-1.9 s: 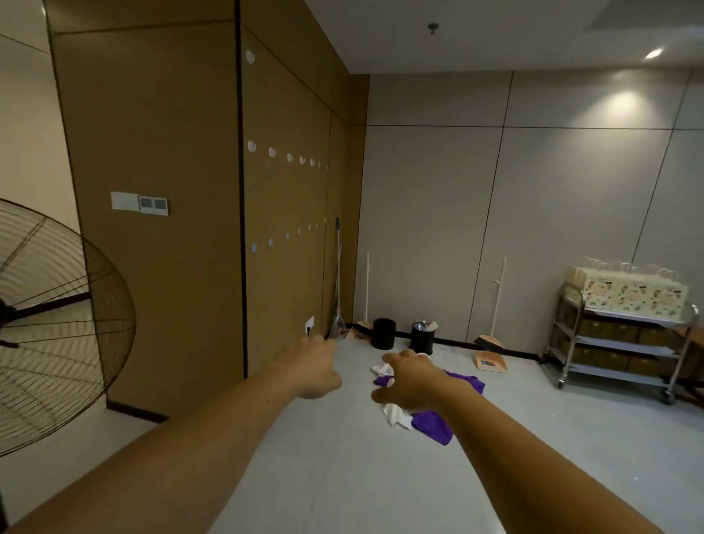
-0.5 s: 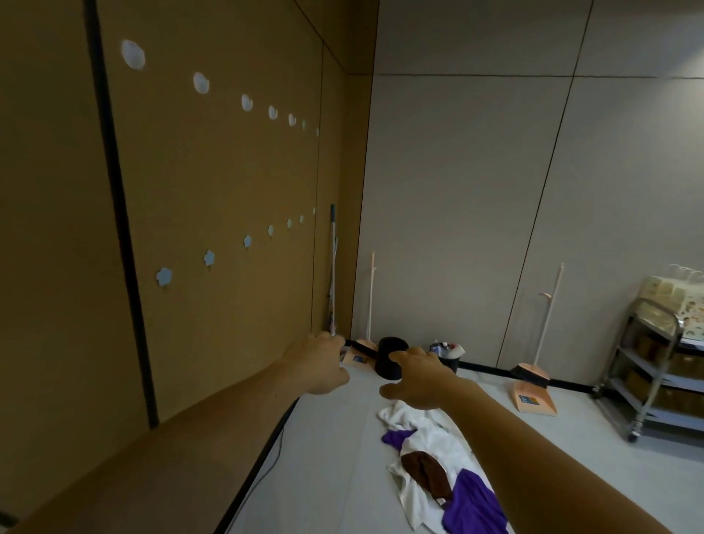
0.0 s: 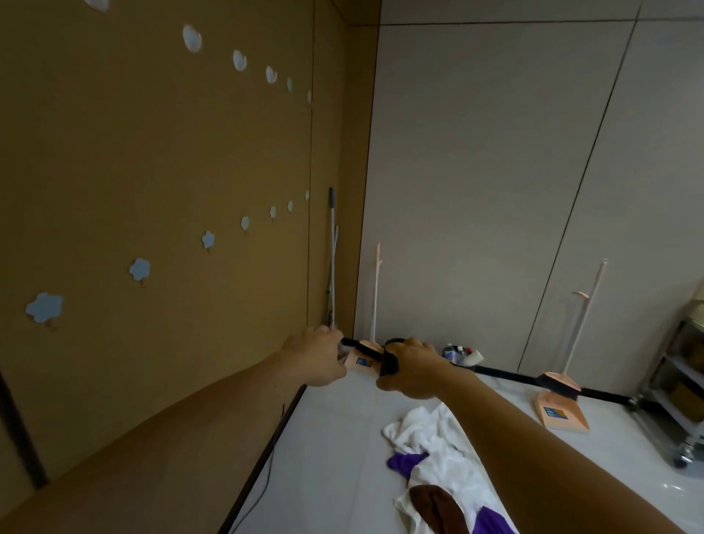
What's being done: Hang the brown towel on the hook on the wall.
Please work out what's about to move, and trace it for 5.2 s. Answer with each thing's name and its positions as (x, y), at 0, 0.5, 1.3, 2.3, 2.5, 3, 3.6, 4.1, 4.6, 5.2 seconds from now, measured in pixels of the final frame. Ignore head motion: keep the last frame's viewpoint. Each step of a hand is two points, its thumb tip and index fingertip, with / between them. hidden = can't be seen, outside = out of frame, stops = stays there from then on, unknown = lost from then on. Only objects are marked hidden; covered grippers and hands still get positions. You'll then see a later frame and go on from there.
brown towel: (438, 510) (438, 510) (438, 510) (434, 505) (430, 512) (454, 442) (445, 520) (450, 416) (457, 330) (399, 314)
left hand: (345, 365)/(340, 341) (357, 317)/(356, 307) (402, 345)/(401, 337) (423, 479)/(424, 474) (423, 485)/(424, 478) (442, 431)/(447, 424) (423, 496)/(423, 488) (447, 405)/(445, 406) (449, 314)/(449, 320) (406, 258)/(404, 263)
right hand: (376, 384)/(382, 353) (377, 329)/(384, 310) (416, 347)/(424, 344) (445, 495)/(453, 497) (439, 506)/(444, 509) (461, 423)/(459, 421) (449, 522)/(460, 513) (462, 402)/(461, 403) (461, 325)/(459, 318) (405, 285)/(403, 291)

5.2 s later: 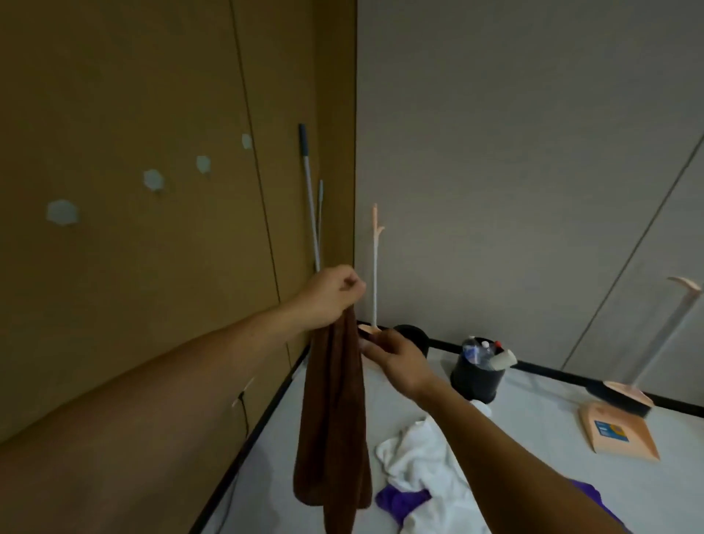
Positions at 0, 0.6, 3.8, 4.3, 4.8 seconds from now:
brown towel: (333, 418) (119, 453) (75, 489) outside outside
left hand: (365, 285)/(360, 294) (164, 321)/(147, 331) outside outside outside
right hand: (358, 343)/(360, 347) (204, 280)/(219, 294) (163, 287)/(192, 282) outside outside

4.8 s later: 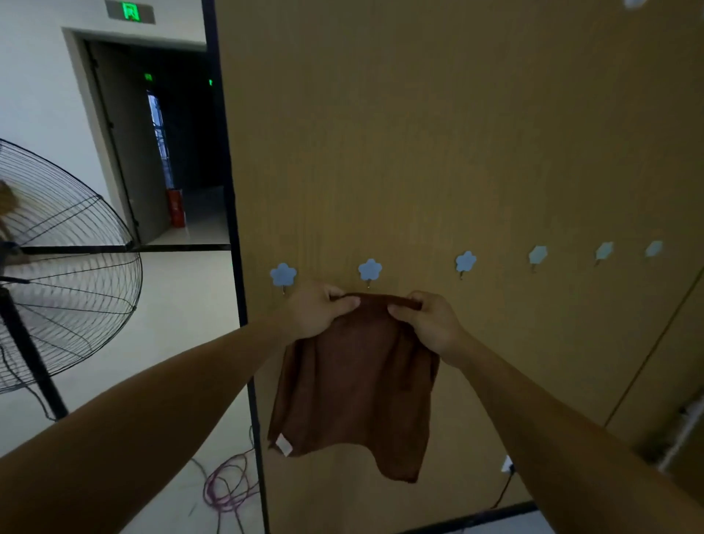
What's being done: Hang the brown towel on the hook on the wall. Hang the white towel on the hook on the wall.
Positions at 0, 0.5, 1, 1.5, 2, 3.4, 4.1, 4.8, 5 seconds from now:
brown towel: (357, 380) (378, 332) (382, 347) (382, 338) (369, 346) (384, 348) stops
left hand: (359, 297)/(354, 311) (352, 274)/(347, 292) (351, 316)/(351, 322) (351, 326)/(339, 307) (326, 351)/(317, 341) (412, 385)/(411, 347) outside outside outside
right hand: (386, 306)/(395, 316) (378, 276)/(385, 284) (375, 301)/(378, 307) (381, 309)/(383, 299) (383, 356)/(388, 342) (427, 399)/(448, 366) outside outside outside

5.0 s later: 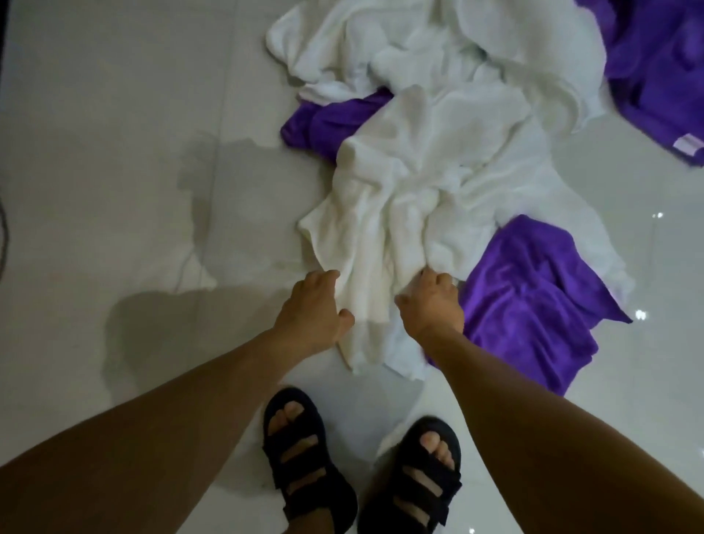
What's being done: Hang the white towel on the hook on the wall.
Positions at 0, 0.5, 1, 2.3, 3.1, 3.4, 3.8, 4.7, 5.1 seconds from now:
white towel: (385, 237) (429, 245) hidden hidden hidden hidden hidden hidden hidden
left hand: (348, 310)/(334, 272) (499, 257)/(380, 85) unknown
right hand: (410, 295)/(425, 278) outside/(614, 57) unknown

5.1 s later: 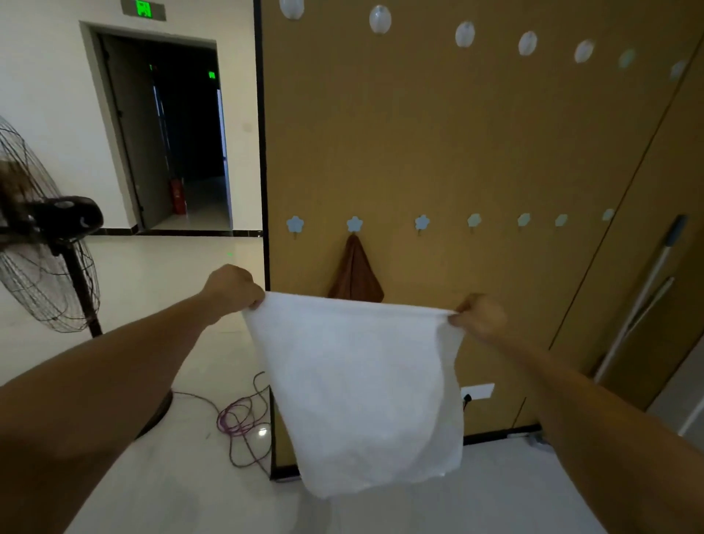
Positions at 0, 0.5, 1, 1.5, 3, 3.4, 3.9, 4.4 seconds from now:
white towel: (365, 391) (313, 322) (271, 357) (312, 297) (298, 294) (296, 290) (297, 291) (301, 298)
left hand: (253, 300)/(248, 300) (214, 256)/(221, 253) (252, 275)/(239, 287) (269, 260)/(268, 266) (291, 251)/(291, 259) (292, 255)/(287, 249) (289, 272)/(293, 267) (262, 329)/(269, 331)
right hand: (452, 318)/(457, 321) (388, 259)/(383, 265) (317, 267)/(333, 271) (326, 253)/(321, 256) (299, 249)/(307, 260) (301, 248)/(300, 243) (307, 262)/(303, 256) (314, 283)/(312, 280)

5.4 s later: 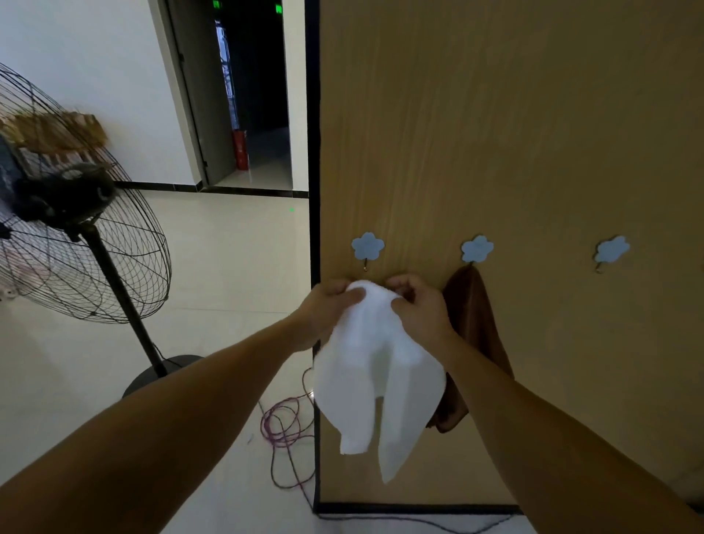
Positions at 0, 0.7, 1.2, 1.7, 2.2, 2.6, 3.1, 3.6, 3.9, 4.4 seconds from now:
white towel: (376, 369) (358, 353) (357, 355) (355, 364) (362, 372) (354, 363) (355, 359) (360, 354) (366, 360) (361, 355)
left hand: (365, 291)/(369, 297) (348, 257)/(346, 275) (356, 265)/(354, 274) (374, 309)/(364, 291) (345, 350)/(342, 338) (366, 304)/(349, 293) (359, 269)/(357, 277) (360, 280)/(350, 278) (361, 280)/(354, 276) (360, 272)/(354, 267)
right hand: (395, 301)/(385, 284) (374, 264)/(374, 273) (374, 266)/(382, 284) (361, 311)/(361, 293) (387, 320)/(380, 327) (369, 314)/(381, 304) (366, 276)/(367, 276) (361, 281)/(375, 276) (373, 272)/(383, 259) (378, 268)/(376, 273)

